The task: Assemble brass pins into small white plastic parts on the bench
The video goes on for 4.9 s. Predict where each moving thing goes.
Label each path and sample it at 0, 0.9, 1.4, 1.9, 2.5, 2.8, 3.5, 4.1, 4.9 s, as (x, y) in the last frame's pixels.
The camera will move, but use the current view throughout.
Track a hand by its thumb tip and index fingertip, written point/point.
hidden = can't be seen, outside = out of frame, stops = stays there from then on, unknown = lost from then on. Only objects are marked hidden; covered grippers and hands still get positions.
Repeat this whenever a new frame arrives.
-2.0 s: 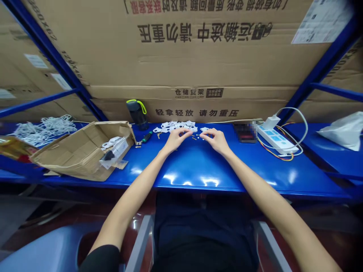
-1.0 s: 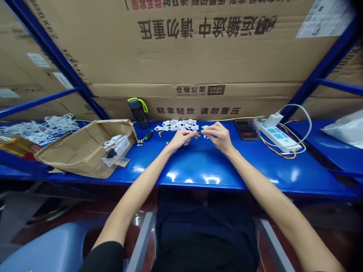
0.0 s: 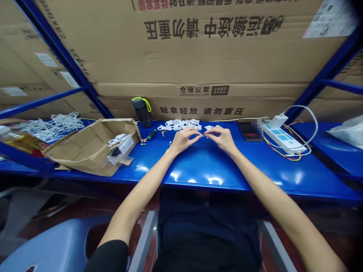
right hand: (205, 134)/(205, 134) (213, 135)/(210, 135) (211, 138)/(210, 137) (208, 137)/(208, 138) (206, 135)/(206, 135) (207, 132)/(206, 133) (206, 132)/(206, 133) (207, 134)/(209, 132) (204, 137)/(203, 134)

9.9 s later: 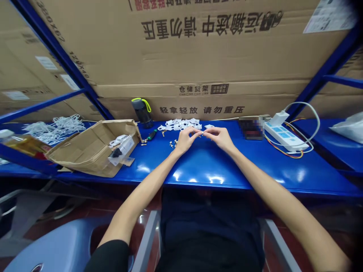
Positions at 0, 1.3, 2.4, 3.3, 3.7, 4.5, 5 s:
brass pin: (203, 132) (199, 146) stops
small white plastic part: (204, 133) (200, 146) stops
left hand: (203, 132)/(202, 134) (197, 146)/(197, 146) (195, 136)/(199, 134) (199, 136)/(199, 137) (202, 135)/(202, 135) (198, 130)/(198, 130) (198, 132)/(198, 131)
right hand: (203, 134)/(203, 135) (202, 145)/(201, 146) (216, 133)/(213, 134) (206, 137)/(203, 134) (206, 134)/(204, 136) (210, 137)/(207, 136) (208, 134)/(207, 135)

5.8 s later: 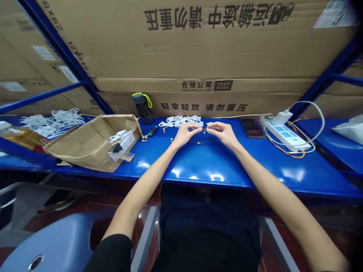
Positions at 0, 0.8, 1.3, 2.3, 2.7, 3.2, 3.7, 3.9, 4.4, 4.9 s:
brass pin: (202, 129) (203, 129) (203, 129) (204, 132) (204, 131) (204, 132) (203, 133) (203, 133) (201, 138) (200, 141)
small white plastic part: (206, 129) (206, 130) (206, 130) (205, 132) (205, 131) (205, 132) (204, 133) (204, 133) (202, 138) (200, 141)
left hand: (203, 129)/(202, 129) (202, 130)/(203, 130) (203, 129)/(203, 130) (205, 132)/(204, 132) (204, 131)/(203, 131) (205, 132)/(203, 132) (204, 134)/(202, 133) (204, 133)/(202, 133) (200, 139)/(200, 139) (198, 141)/(198, 142)
right hand: (207, 130)/(207, 128) (207, 131)/(207, 129) (206, 132)/(206, 129) (204, 133)/(205, 132) (205, 132)/(205, 131) (204, 133)/(204, 133) (204, 134)/(204, 135) (204, 134)/(204, 135) (204, 139)/(202, 140) (203, 141)/(200, 142)

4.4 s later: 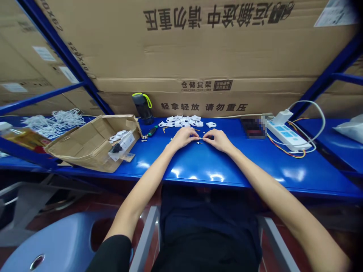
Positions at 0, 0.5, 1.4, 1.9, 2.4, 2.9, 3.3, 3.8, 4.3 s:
brass pin: hidden hidden hidden hidden (188, 134) (189, 134) (189, 133) (190, 132) (199, 130)
left hand: (200, 139)/(200, 139) (198, 141)/(198, 142) (196, 141)/(197, 141) (190, 133)/(191, 131) (186, 135)/(186, 133) (187, 134)/(186, 134) (189, 133)/(187, 134) (189, 131)/(189, 132) (197, 130)/(198, 130)
right hand: (204, 139)/(202, 140) (203, 141)/(200, 142) (203, 141)/(201, 142) (217, 131)/(213, 131) (218, 136)/(217, 135) (219, 135)/(217, 135) (218, 135)/(217, 135) (218, 134)/(217, 135) (208, 129)/(206, 130)

